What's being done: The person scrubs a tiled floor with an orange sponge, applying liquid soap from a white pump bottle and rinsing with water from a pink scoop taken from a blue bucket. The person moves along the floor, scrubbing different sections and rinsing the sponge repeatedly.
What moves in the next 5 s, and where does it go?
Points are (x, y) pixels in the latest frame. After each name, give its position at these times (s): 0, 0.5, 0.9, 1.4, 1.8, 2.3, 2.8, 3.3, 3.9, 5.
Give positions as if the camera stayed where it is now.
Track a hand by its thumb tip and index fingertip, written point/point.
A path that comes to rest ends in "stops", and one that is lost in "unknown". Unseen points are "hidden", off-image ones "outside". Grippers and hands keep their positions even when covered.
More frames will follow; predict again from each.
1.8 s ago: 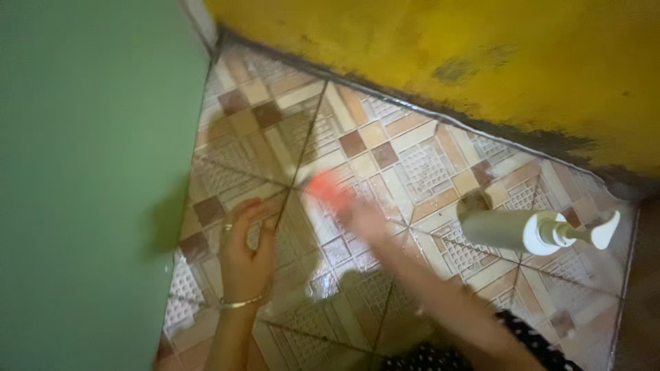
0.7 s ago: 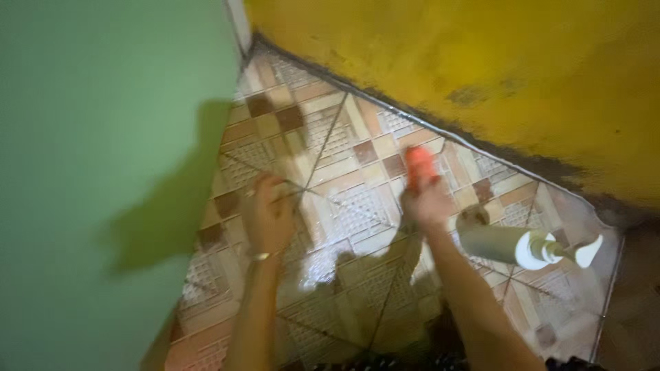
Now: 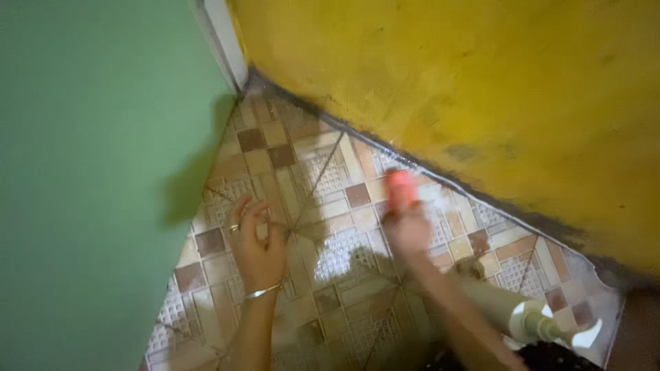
orange scrub brush: (401, 194) (421, 187) (278, 144) (298, 102) (284, 111) (307, 125) (338, 175) (303, 270) (315, 173) (320, 146)
left hand: (274, 219)/(270, 203) (237, 215)/(204, 194) (227, 207)/(166, 198) (211, 195)/(144, 182) (218, 186)/(153, 170) (220, 186)/(154, 171) (268, 202)/(219, 180) (265, 217)/(237, 196) (253, 219)/(233, 197) (271, 216)/(259, 196)
right hand: (386, 215)/(391, 190) (392, 202)/(409, 177) (293, 163)/(286, 138) (305, 130)/(307, 94) (289, 139)/(290, 101) (307, 157)/(309, 118) (339, 199)/(356, 173) (314, 215)/(322, 187) (324, 183)/(323, 169) (316, 179)/(323, 167)

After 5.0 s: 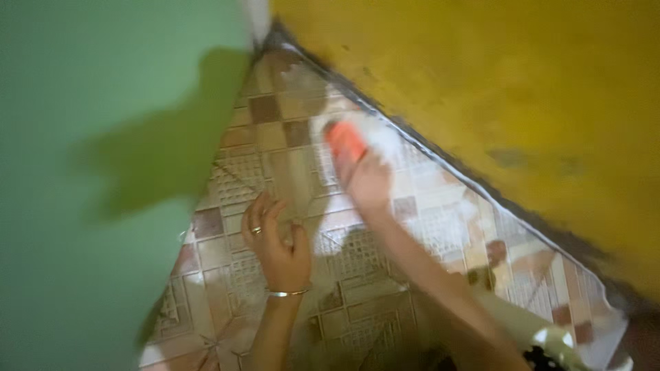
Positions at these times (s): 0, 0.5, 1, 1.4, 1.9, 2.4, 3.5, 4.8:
orange scrub brush: (349, 146) (415, 236) (396, 240) (443, 181) (478, 234) (491, 250) (345, 225) (383, 267)
left hand: (295, 226)/(285, 204) (371, 232)/(371, 210) (374, 230)/(374, 208) (346, 237)/(344, 216) (359, 238)/(358, 216) (353, 229)/(354, 207) (331, 235)/(329, 212) (374, 249)/(374, 231)
right hand: (341, 182)/(349, 169) (406, 232)/(413, 216) (415, 236)/(428, 239) (431, 193)/(443, 175) (460, 231)/(488, 217) (466, 240)/(487, 230) (358, 234)/(356, 223) (394, 276)/(389, 268)

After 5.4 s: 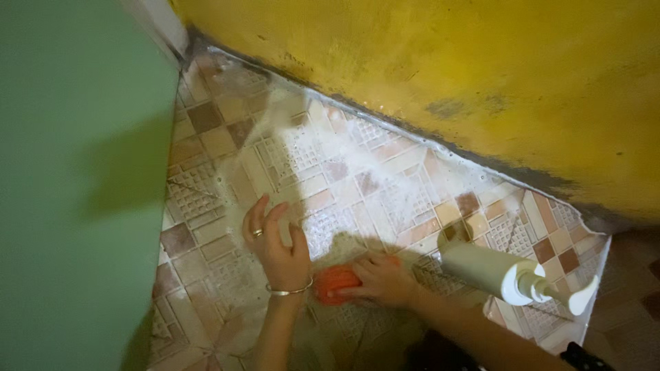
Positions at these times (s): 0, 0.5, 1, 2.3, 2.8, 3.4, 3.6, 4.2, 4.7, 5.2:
orange scrub brush: (340, 283) (276, 317) hidden (171, 40) (162, 29) (146, 102) (190, 93) (199, 123) (200, 142) (207, 127)
left hand: (291, 226)/(285, 206) (239, 243)/(227, 223) (185, 254)/(167, 237) (144, 185)/(130, 162) (136, 184)/(121, 160) (127, 178)/(101, 153) (129, 180)/(110, 156) (134, 174)/(115, 154) (140, 184)/(122, 162) (129, 186)/(110, 165)
right hand: (333, 235)/(347, 218) (277, 266)/(267, 247) (245, 242)/(238, 221) (182, 74)/(170, 29) (179, 68)/(160, 17) (154, 114)/(145, 84) (199, 107)/(186, 76) (201, 129)/(197, 94) (217, 132)/(181, 90) (220, 153)/(191, 111)

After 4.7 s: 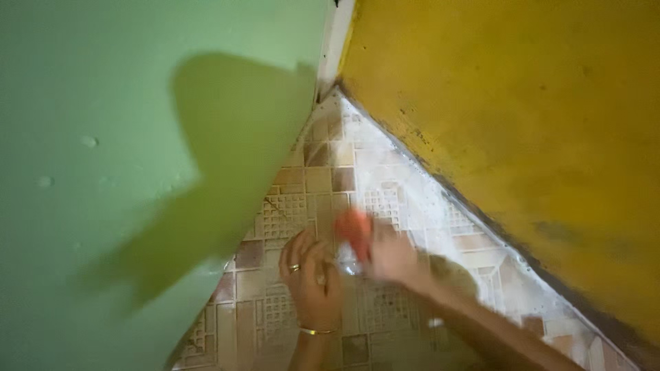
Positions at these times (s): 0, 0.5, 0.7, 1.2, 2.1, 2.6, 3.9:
orange scrub brush: (356, 233) (362, 221) (348, 165) (326, 171) (302, 239) (308, 225) (314, 145)
left hand: (324, 264)/(322, 243) (314, 262)/(311, 242) (317, 262)/(315, 244) (300, 258)/(295, 241) (296, 259)/(291, 241) (299, 256)/(288, 234) (292, 258)/(273, 232)
right hand: (375, 231)/(355, 188) (364, 245)/(354, 205) (343, 187)/(345, 151) (343, 194)/(333, 160) (302, 256)/(287, 221) (305, 232)/(302, 204) (308, 162)/(314, 136)

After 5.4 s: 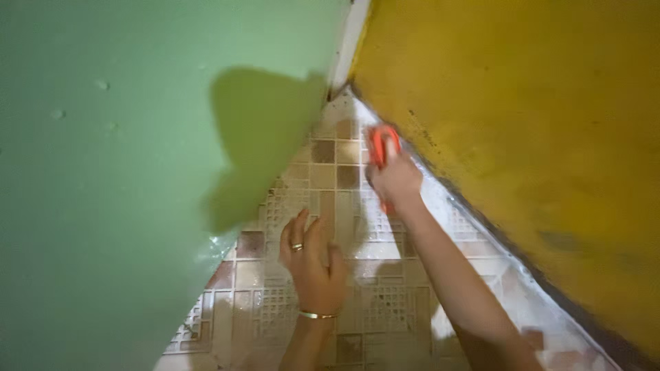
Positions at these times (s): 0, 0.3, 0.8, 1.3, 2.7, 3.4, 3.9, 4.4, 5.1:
orange scrub brush: (386, 155) (479, 243) (460, 226) (406, 345) (506, 339) outside outside outside outside
white pump soap bottle: hidden hidden outside outside outside outside outside outside (543, 363)
left hand: (330, 249)/(320, 221) (353, 254)/(346, 227) (361, 258)/(356, 230) (370, 277)/(364, 256) (474, 351)/(479, 329) (490, 356)/(495, 334) outside outside outside/(544, 344)
right hand: (374, 165)/(393, 135) (451, 237)/(483, 223) (429, 223)/(461, 204) (412, 339)/(414, 311) (474, 339)/(492, 342) outside outside outside outside

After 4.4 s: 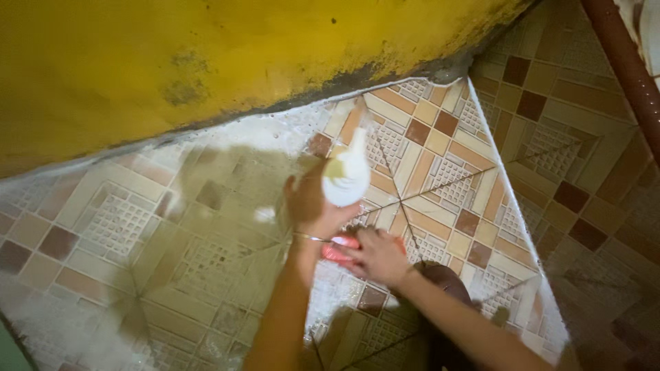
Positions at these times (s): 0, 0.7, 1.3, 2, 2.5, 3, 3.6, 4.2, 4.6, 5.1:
orange scrub brush: (349, 249) (318, 194) (329, 154) (274, 309) (181, 287) (158, 328) outside stops
white pump soap bottle: (343, 180) (225, 224) (215, 228) (130, 285) outside outside outside outside outside outside
left hand: (358, 201)/(334, 159) (255, 230)/(215, 207) (248, 229)/(200, 215) (171, 273)/(110, 272) (133, 370)/outside outside outside outside outside outside
right hand: (342, 266)/(330, 249) (306, 213)/(317, 184) (308, 178)/(320, 156) (260, 305)/(264, 284) (172, 311)/(142, 298) (161, 359)/(116, 350) outside outside outside outside

